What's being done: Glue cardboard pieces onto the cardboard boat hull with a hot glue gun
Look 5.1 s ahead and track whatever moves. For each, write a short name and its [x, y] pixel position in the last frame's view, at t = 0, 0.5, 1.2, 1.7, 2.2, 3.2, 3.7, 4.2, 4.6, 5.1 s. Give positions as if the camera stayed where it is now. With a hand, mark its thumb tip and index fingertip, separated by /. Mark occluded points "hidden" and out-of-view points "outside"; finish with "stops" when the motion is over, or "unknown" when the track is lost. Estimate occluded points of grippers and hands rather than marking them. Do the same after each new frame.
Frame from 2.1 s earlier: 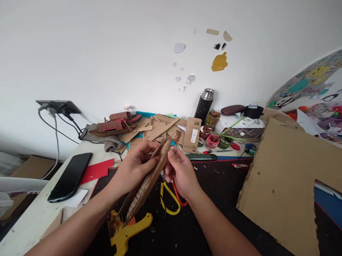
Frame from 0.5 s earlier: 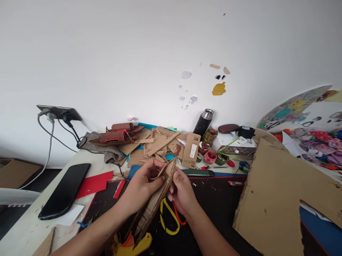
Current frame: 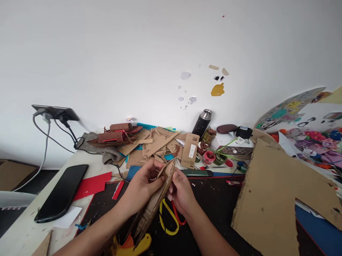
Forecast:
cardboard boat hull: [153, 201] [155, 197] [155, 193] [153, 198] [158, 202] [156, 205] stops

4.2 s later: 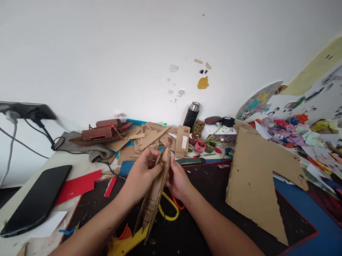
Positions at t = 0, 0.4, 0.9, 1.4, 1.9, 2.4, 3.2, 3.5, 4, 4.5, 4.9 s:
cardboard boat hull: [156, 190] [156, 191] [157, 191] [157, 192] [157, 191] [158, 191] [158, 191] [158, 191] [159, 191] [150, 191] [144, 190]
left hand: [167, 163]/[161, 158] [166, 163]/[161, 159] [166, 163]/[162, 158] [167, 162]/[162, 159] [166, 162]/[160, 158] [166, 163]/[160, 158] [166, 163]/[161, 158] [166, 163]/[160, 158] [168, 163]/[161, 159] [165, 166]/[160, 158] [160, 167]/[162, 165]

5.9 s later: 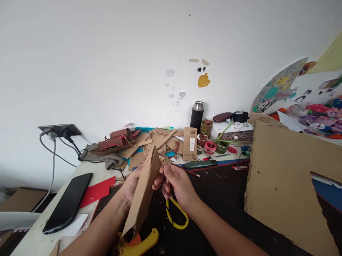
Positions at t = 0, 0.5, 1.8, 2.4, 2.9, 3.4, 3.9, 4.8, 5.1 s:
cardboard boat hull: [143, 192] [144, 191] [160, 185] [161, 183] [161, 182] [158, 184] [160, 189] [163, 189] [163, 185]
left hand: [156, 171]/[160, 174] [156, 169]/[160, 174] [166, 160]/[166, 157] [164, 159]/[164, 155] [164, 160]/[162, 155] [163, 163]/[159, 151] [165, 168]/[162, 155] [168, 170]/[164, 155] [165, 165]/[164, 155]
right hand: [165, 164]/[158, 174] [164, 164]/[158, 176] [161, 166]/[165, 175] [162, 163]/[163, 172] [162, 163]/[163, 171] [164, 161]/[165, 164] [166, 162]/[169, 159] stops

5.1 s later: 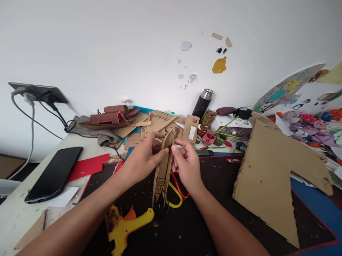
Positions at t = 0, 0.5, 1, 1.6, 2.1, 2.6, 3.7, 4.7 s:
cardboard boat hull: [163, 169] [149, 171] [150, 169] [154, 165] [147, 158] [121, 137] [122, 144] [133, 154]
yellow hot glue gun: [121, 228] [121, 228] [121, 228] [121, 228] [121, 228] [121, 230] [170, 151] [178, 150]
left hand: [168, 149]/[167, 139] [167, 144]/[166, 139] [168, 153]/[167, 145] [170, 153]/[168, 146] [161, 143]/[162, 138] [130, 125]/[132, 115] [139, 131]/[137, 125] [153, 139]/[149, 137]
right hand: [172, 144]/[173, 144] [173, 144]/[171, 147] [173, 144]/[170, 152] [174, 144]/[173, 155] [169, 147]/[169, 159] [122, 254]/[127, 209] [166, 152]/[159, 163] [172, 150]/[172, 172]

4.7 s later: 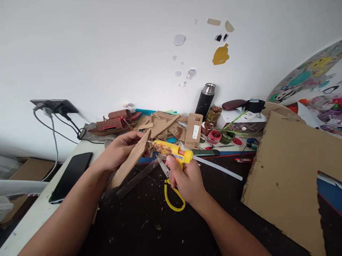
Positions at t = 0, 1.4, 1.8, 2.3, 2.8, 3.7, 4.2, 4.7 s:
right hand: [168, 156]/[171, 177] [167, 156]/[162, 166] [167, 155]/[164, 169] [168, 155]/[166, 170] [169, 154]/[167, 170] [170, 154]/[170, 173] [167, 155]/[165, 172] [165, 156]/[166, 173]

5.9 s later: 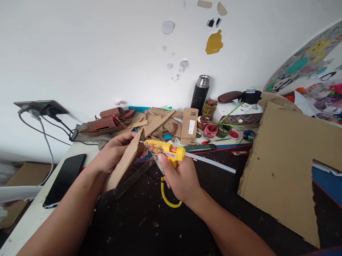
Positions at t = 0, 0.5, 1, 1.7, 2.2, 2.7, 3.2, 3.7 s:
yellow hot glue gun: hidden [169, 150] [170, 149] [172, 148] [172, 148] [173, 147] stops

